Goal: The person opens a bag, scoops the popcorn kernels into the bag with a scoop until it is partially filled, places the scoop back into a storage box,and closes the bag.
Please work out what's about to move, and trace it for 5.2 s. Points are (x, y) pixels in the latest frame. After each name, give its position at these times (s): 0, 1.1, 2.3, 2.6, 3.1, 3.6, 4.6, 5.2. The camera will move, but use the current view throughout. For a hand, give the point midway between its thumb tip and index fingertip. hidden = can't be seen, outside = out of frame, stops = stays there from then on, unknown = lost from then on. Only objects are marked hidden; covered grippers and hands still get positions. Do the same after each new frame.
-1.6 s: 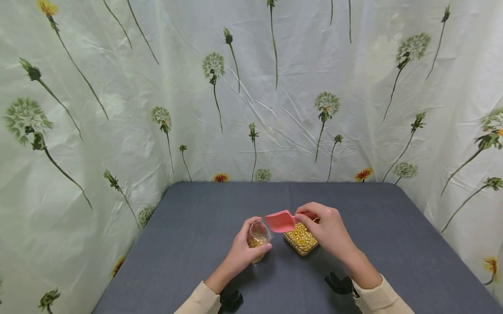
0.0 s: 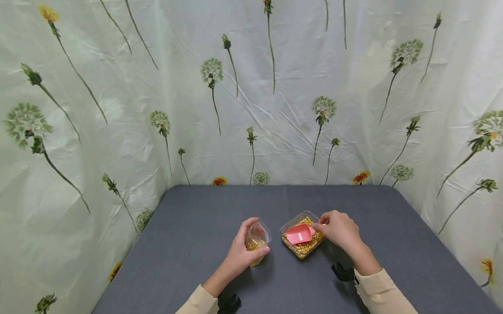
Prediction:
left hand: (261, 235) (251, 220) (257, 228) (254, 228) (250, 229) (250, 232) (250, 233) (252, 236)
right hand: (315, 230) (271, 239) (262, 251) (267, 246) (276, 231) (274, 230) (276, 235) (275, 236)

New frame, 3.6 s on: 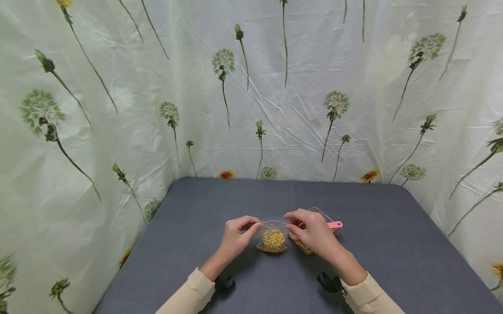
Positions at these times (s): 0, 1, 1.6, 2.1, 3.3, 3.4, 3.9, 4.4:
left hand: (258, 227) (259, 228) (261, 231) (264, 232) (266, 236) (265, 235) (258, 230) (257, 228)
right hand: (283, 226) (285, 231) (284, 232) (278, 234) (274, 237) (275, 237) (281, 232) (287, 229)

